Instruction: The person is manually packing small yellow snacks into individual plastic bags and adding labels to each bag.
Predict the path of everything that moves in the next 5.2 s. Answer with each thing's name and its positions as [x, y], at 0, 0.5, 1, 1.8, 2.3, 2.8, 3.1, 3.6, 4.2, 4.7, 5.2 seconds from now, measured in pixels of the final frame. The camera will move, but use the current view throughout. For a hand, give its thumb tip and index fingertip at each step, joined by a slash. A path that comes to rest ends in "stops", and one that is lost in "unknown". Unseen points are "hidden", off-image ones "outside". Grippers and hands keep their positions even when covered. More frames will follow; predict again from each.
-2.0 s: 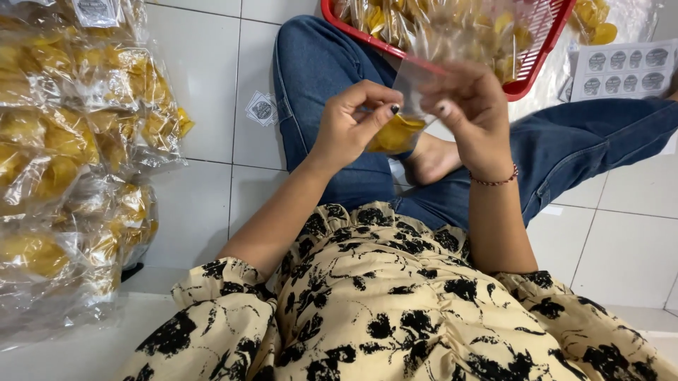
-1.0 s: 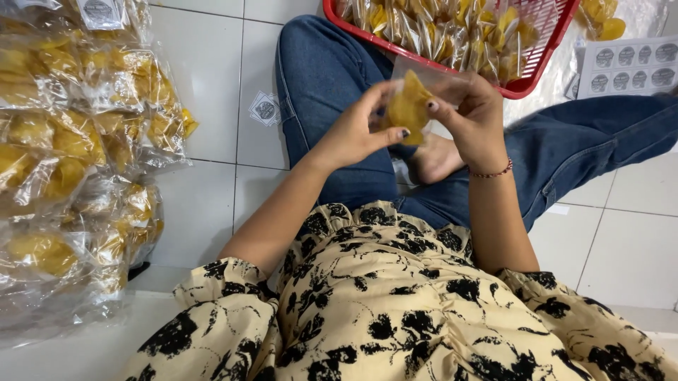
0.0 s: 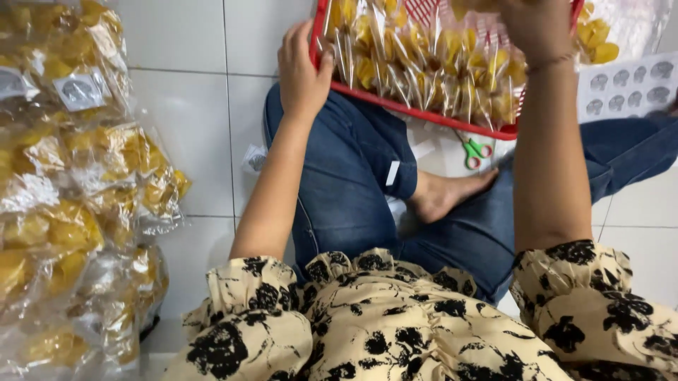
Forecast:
small clear bag of yellow chips: [474, 6] [417, 2] [405, 6] [400, 8] [394, 25] stops
long clear bag of yellow chips: hidden outside outside outside outside outside outside hidden [397, 104] [398, 161] [393, 167]
red plastic basket of snack bags: [445, 51] [456, 19] [455, 29] [458, 26] [454, 25] [456, 26] [461, 25] [407, 92] stops
left hand: [325, 56]/[311, 23] [323, 49]/[309, 19] [326, 50]/[308, 21] [329, 48]/[310, 19] [325, 52]/[304, 21] [324, 54]/[307, 24] [328, 55]/[309, 25] [377, 73]/[326, 14] [359, 117]/[358, 75] [362, 149]/[353, 122] [321, 144]/[332, 146]
right hand: outside outside outside [416, 8]/outside outside outside outside outside [457, 68]/[459, 73] [496, 92]/[496, 91] [479, 110]/[481, 115]

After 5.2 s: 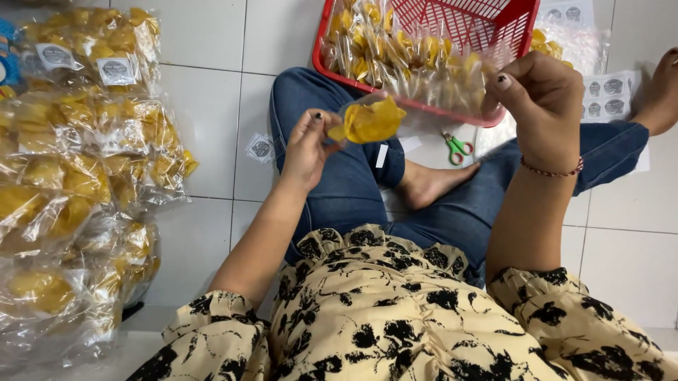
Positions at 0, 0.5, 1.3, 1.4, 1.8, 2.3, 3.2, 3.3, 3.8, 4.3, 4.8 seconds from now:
long clear bag of yellow chips: [405, 108] [367, 111] [341, 166] [338, 165] [383, 168] [377, 181] [407, 153] [413, 146] [392, 164] [372, 159] [356, 130]
square white label with round logo: [261, 148] [261, 148] [261, 148] [261, 148] [261, 148] [261, 148] [256, 147] [254, 144] [348, 127] [403, 154] [463, 103]
left hand: [317, 117]/[329, 121] [294, 104]/[305, 108] [334, 138]/[338, 138] [329, 136]/[330, 131] [256, 155]/[240, 140] [257, 160]/[243, 145] [252, 160]/[252, 161] [248, 155]/[248, 155] [326, 116]/[333, 121] [392, 185]/[368, 114] [352, 152]/[341, 111]
right hand: [498, 80]/[501, 86] [490, 120]/[481, 74] [432, 168]/[434, 168] [430, 163]/[429, 169] [487, 131]/[480, 120] [498, 135]/[495, 122] [474, 150]/[456, 139] [479, 148]/[459, 139] [413, 148]/[407, 141] [396, 142]/[401, 142] [490, 88]/[478, 98]

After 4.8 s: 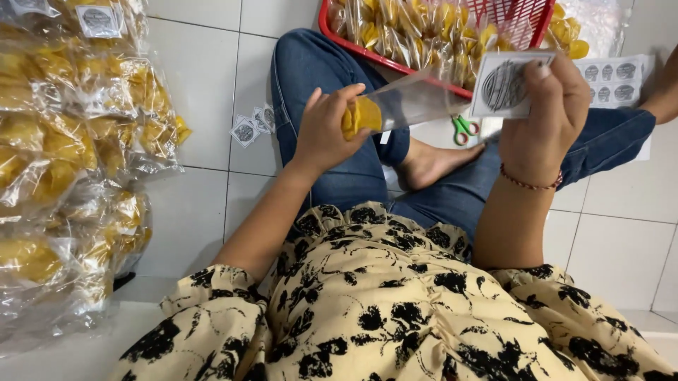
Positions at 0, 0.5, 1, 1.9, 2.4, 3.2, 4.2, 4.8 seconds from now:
square white label with round logo: [509, 85] [454, 111] [406, 118] [409, 109] [411, 106] [399, 104] stops
left hand: [368, 132]/[360, 86] [364, 131]/[355, 80] [356, 120]/[352, 74] [364, 119]/[355, 81] [361, 116]/[347, 78] [363, 117]/[344, 84] [362, 113]/[355, 79] [369, 125]/[359, 79]
right hand: [537, 70]/[524, 80] [464, 106]/[469, 99] [457, 167]/[427, 127] [433, 116]/[432, 101] [438, 109]/[436, 99] [434, 107]/[430, 93] [428, 112]/[434, 94] [441, 109]/[434, 94]

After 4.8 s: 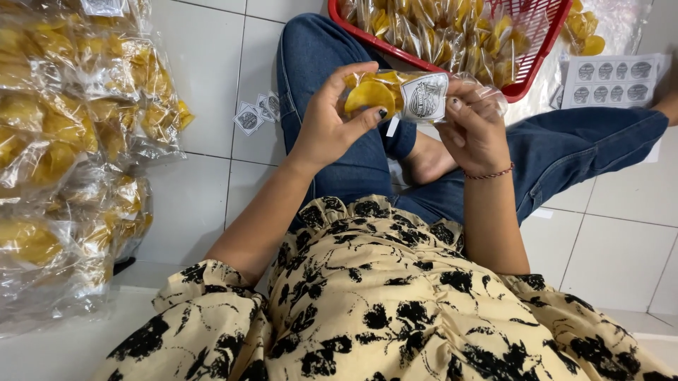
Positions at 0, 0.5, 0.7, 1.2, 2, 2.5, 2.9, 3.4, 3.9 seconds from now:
right hand: [457, 103]/[450, 88] [444, 100]/[443, 92] [442, 102]/[442, 89] [432, 111]/[438, 95] [446, 102]/[443, 86] [448, 109]/[440, 84] [451, 109]/[446, 80] [448, 99]/[439, 81] [453, 99]/[449, 80]

